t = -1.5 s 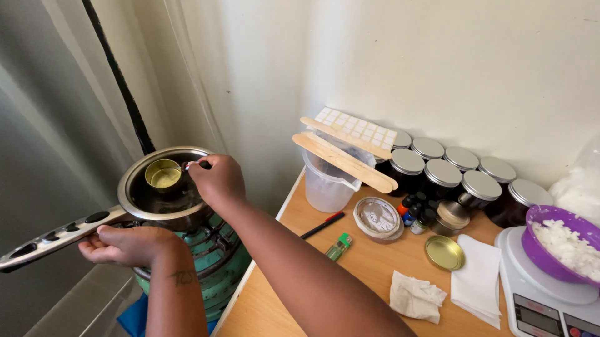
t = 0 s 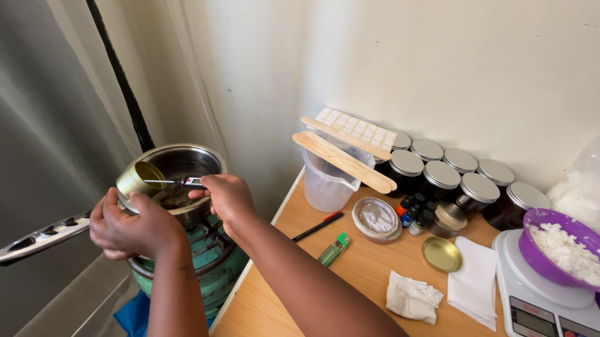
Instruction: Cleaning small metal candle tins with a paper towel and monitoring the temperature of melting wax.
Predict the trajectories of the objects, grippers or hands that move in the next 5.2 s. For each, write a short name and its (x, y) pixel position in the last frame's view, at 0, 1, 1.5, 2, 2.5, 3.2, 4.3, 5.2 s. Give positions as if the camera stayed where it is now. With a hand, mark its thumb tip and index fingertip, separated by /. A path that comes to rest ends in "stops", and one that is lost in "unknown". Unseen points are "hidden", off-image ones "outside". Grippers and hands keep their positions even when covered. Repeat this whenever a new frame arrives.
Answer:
small gold candle tin: (141, 180) (130, 180) (136, 184) (257, 192) (394, 298) (399, 286) (429, 296) (410, 295)
black digital probe thermometer: (189, 183) (194, 190) (214, 191) (436, 261) (510, 301) (536, 317) stops
crumpled white paper towel: (412, 298) (412, 298) (412, 298) (412, 298) (412, 298) (416, 282) (416, 303) (395, 267)
left hand: (135, 199)/(117, 191) (119, 192)/(109, 199) (114, 198)/(115, 198) (238, 178)/(232, 182) (386, 276)/(385, 279) (386, 266)/(384, 270) (418, 279)/(416, 281) (404, 275)/(399, 285)
right hand: (204, 181)/(198, 184) (205, 188)/(198, 191) (227, 190)/(218, 190) (431, 253)/(413, 247) (487, 306)/(481, 284) (431, 285)/(426, 292) (421, 287)/(409, 284) (431, 280)/(411, 272)

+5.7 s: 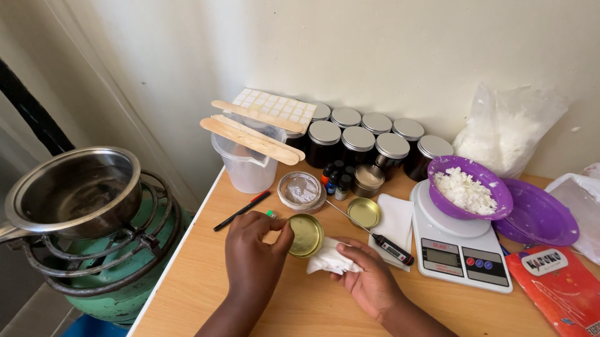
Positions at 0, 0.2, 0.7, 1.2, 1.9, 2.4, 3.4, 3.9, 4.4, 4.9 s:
small gold candle tin: (303, 235) (306, 245) (318, 263) (314, 257) (311, 249) (323, 259) (320, 252) (324, 256) (323, 248) (320, 248)
crumpled white paper towel: (332, 258) (350, 240) (329, 246) (320, 244) (324, 254) (327, 263) (333, 241) (327, 249) (325, 243) (319, 255)
left hand: (286, 225)/(285, 228) (291, 233)/(289, 238) (316, 287)/(311, 226) (319, 284)/(318, 241) (318, 275)/(319, 237) (344, 285)/(314, 212) (327, 268)/(314, 211) (348, 284)/(318, 211) (333, 259)/(318, 217) (338, 268)/(316, 215)
right hand: (340, 248)/(334, 239) (361, 242)/(364, 223) (344, 259)/(335, 247) (335, 263)/(320, 269) (303, 268)/(318, 276) (330, 237)/(323, 252) (293, 279)/(322, 253) (332, 244)/(340, 259) (311, 263)/(323, 272) (321, 247)/(336, 267)

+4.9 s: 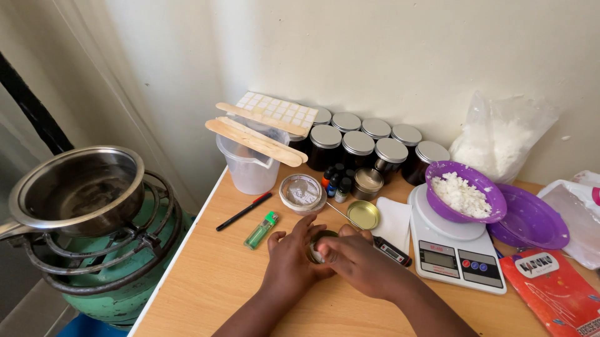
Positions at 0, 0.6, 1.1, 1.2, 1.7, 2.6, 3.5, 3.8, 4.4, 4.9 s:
small gold candle tin: (322, 247) (333, 258) stops
crumpled white paper towel: (319, 255) (341, 228) (330, 232) (329, 232) (328, 225) (317, 217) (327, 219) (332, 219) stops
left hand: (337, 268)/(316, 216) (344, 273)/(319, 213) (318, 244)/(325, 228) (315, 241)/(319, 232) (296, 225)/(293, 224) (281, 213)/(277, 206) (293, 221)/(281, 201) (290, 216)/(289, 211) (291, 219)/(285, 221) (295, 227)/(286, 222)
right hand: (322, 247)/(335, 267) (351, 214)/(340, 217) (350, 218)/(344, 223) (352, 216)/(346, 217) (372, 209)/(363, 212) (370, 202)/(366, 212) (361, 214)/(366, 197) (365, 210)/(364, 200) (362, 216)/(362, 200) (365, 211)/(367, 195)

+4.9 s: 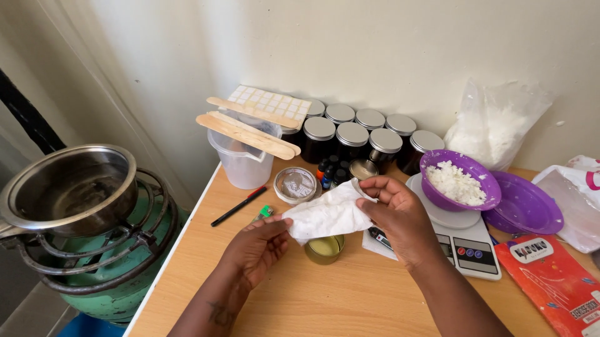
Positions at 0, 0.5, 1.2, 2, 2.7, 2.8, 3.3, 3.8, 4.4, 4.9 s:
crumpled white paper towel: (329, 214) (335, 212) (325, 225) (317, 237) (316, 246) (318, 250) (322, 250) (321, 255) (316, 250) (326, 245)
left hand: (289, 221)/(280, 215) (282, 214)/(265, 194) (303, 225)/(301, 226) (280, 218)/(285, 213) (288, 222)/(289, 220) (291, 223)/(293, 222) (305, 229)/(306, 227) (315, 237)/(315, 235) (328, 258)/(326, 220) (321, 241)/(317, 253)
right hand: (359, 202)/(360, 186) (366, 197)/(370, 183) (355, 210)/(352, 202) (371, 212)/(355, 215) (356, 224)/(357, 220) (356, 223)/(341, 217) (360, 236)/(347, 248) (341, 233)/(325, 240) (333, 234)/(328, 228) (341, 219)/(340, 205)

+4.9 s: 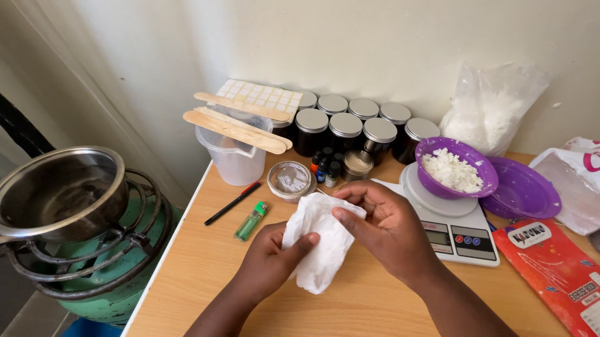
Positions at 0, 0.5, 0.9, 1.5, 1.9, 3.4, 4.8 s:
small gold candle tin: (314, 251) (314, 251) (314, 251) (314, 251) (314, 251) (314, 251) (307, 227)
crumpled white paper towel: (322, 240) (320, 230) (298, 236) (295, 224) (306, 226) (318, 228) (311, 211)
left hand: (317, 236)/(314, 249) (324, 244)/(322, 229) (295, 228)/(309, 216) (289, 214)/(292, 206) (302, 222)/(309, 207) (309, 229)/(302, 207) (314, 247)/(303, 202)
right hand: (336, 213)/(335, 199) (330, 214)/(334, 208) (331, 243)/(305, 234) (319, 226)/(314, 220) (321, 218)/(319, 205) (322, 227)/(312, 216) (327, 241)/(304, 225)

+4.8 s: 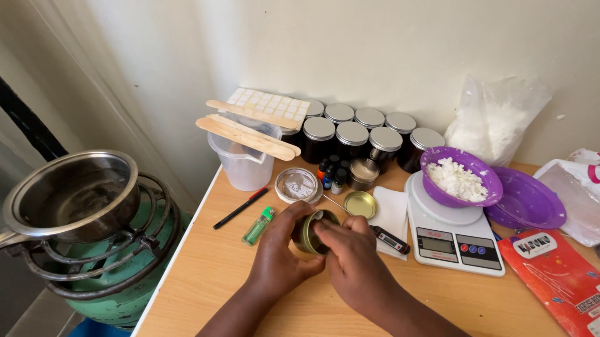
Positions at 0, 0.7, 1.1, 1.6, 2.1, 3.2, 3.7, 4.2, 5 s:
small gold candle tin: (316, 232) (314, 232) (319, 238) (318, 239) (314, 237) (312, 238) (310, 228) (285, 217) (304, 228)
crumpled white paper towel: (319, 216) (318, 222) (318, 250) (317, 246) hidden (312, 251) (314, 230) (323, 218) (341, 213)
left hand: (321, 252)/(311, 208) (332, 258)/(307, 211) (326, 246)/(314, 227) (329, 262)/(314, 224) (326, 259)/(309, 226) (309, 236)/(307, 232) (308, 234)/(300, 231) (307, 237)/(272, 206) (325, 250)/(292, 215)
right hand: (334, 246)/(312, 230) (335, 275)/(312, 232) (334, 282)/(314, 237) (333, 274)/(311, 233) (341, 286)/(317, 265) (325, 276)/(306, 253) (320, 233)/(309, 230) (348, 226)/(340, 213) (348, 217)/(350, 203)

